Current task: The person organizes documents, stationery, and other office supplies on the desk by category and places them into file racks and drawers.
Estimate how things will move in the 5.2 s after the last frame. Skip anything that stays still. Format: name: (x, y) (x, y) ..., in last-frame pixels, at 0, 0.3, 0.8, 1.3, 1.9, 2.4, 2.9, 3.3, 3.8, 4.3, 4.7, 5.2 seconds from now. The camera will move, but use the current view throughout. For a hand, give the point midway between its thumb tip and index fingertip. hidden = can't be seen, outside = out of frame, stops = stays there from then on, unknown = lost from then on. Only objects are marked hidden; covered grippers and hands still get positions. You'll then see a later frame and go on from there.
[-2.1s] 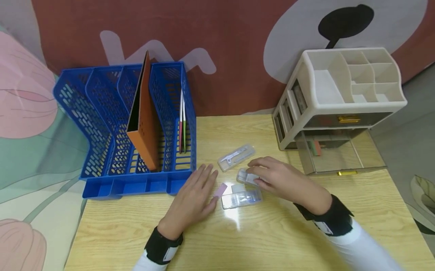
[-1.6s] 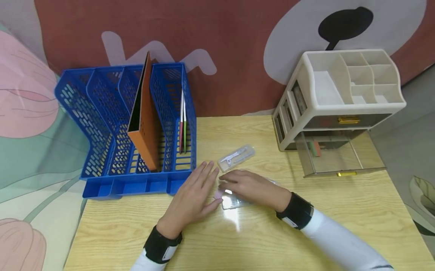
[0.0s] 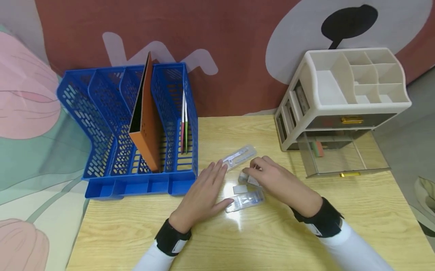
pink eraser: hidden hidden (325, 153) (341, 148) (333, 146) stops
white eraser: (240, 189) (240, 189) (240, 189) (240, 189) (240, 189) (240, 189) (240, 189) (240, 189) (236, 189) (239, 183) (241, 178) (243, 171)
left hand: (231, 183) (235, 180) (236, 179) (233, 177) (232, 184) (233, 184) (230, 187) (225, 188) (223, 190) unknown
right hand: (251, 174) (266, 165) (317, 148) (337, 148) (332, 146) (330, 144) (282, 160) (251, 182) (237, 193) (235, 191) (237, 191) (248, 179)

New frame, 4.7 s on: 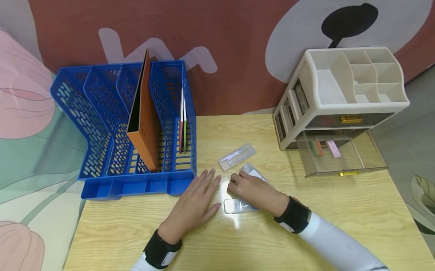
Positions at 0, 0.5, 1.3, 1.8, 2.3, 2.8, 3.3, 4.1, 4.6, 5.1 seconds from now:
white eraser: (240, 178) (243, 171) (314, 159) (353, 147) (345, 145) (352, 146) stops
translucent middle drawer with gold handle: (340, 154) (340, 154) (340, 154) (340, 154) (340, 154) (340, 154) (340, 154) (340, 154) (340, 153) (338, 144)
right hand: (237, 190) (248, 178) (312, 158) (348, 147) (342, 147) (350, 142) (369, 159) (365, 175) (357, 171) (352, 156)

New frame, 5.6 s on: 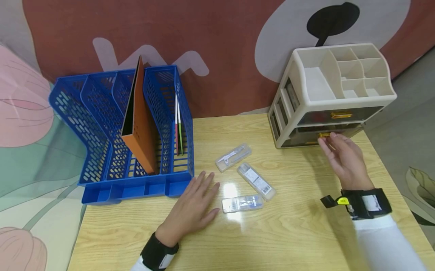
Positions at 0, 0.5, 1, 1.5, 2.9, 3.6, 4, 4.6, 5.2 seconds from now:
translucent bottom drawer with gold handle: hidden (309, 141) (309, 141) (311, 141) (319, 156) stops
left hand: (221, 197) (218, 198) (218, 199) (222, 198) (225, 194) (226, 195) (232, 201) (238, 207) (234, 200)
right hand: (334, 134) (332, 129) (328, 139) (319, 140) (333, 173) (335, 175) (296, 180) (251, 196) (251, 196)

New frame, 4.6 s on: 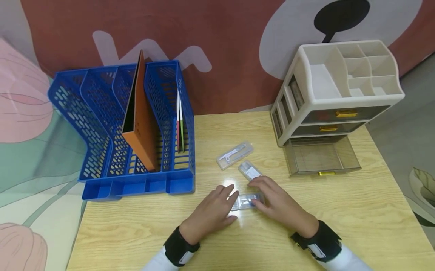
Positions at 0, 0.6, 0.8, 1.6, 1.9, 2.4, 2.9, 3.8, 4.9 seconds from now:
clear case with blue compass: (244, 202) (244, 200) (241, 194) (239, 166) (242, 165) (252, 166) (288, 161) (323, 150) (303, 153)
left hand: (239, 205) (236, 198) (232, 194) (234, 173) (240, 174) (247, 179) (230, 177) (220, 190) (222, 199)
right hand: (253, 194) (252, 195) (251, 191) (246, 167) (247, 166) (261, 162) (297, 155) (328, 144) (309, 147)

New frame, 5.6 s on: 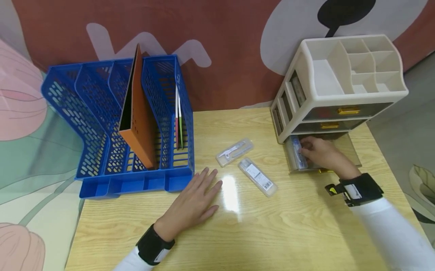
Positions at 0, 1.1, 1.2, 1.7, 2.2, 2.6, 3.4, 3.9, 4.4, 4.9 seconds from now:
clear compass case with white label: (258, 177) (258, 177) (258, 177) (253, 175) (245, 176) (242, 181) (240, 176) (238, 173) (243, 169) (285, 161)
left hand: (221, 195) (221, 183) (222, 183) (225, 180) (232, 178) (235, 179) (231, 169) (230, 167) (228, 166) (223, 170)
right hand: (302, 146) (265, 164) (261, 169) (258, 177) (252, 179) (249, 183) (251, 176) (248, 175) (259, 174) (296, 169)

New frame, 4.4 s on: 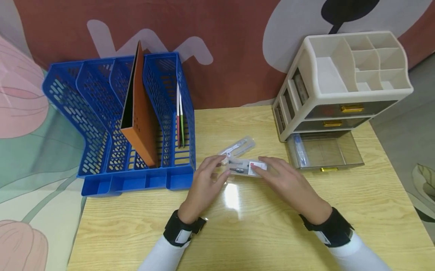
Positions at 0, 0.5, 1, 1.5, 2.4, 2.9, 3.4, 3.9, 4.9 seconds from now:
clear compass case with white label: (245, 167) (288, 159) (311, 154) (324, 147) (316, 147) (315, 149) (314, 150) (313, 146) (313, 146)
left hand: (230, 164) (225, 168) (218, 179) (217, 191) (218, 194) (216, 195) (213, 191) (218, 187) (224, 177)
right hand: (261, 173) (299, 167) (321, 163) (332, 155) (317, 148) (316, 147) (316, 150) (291, 151) (237, 151)

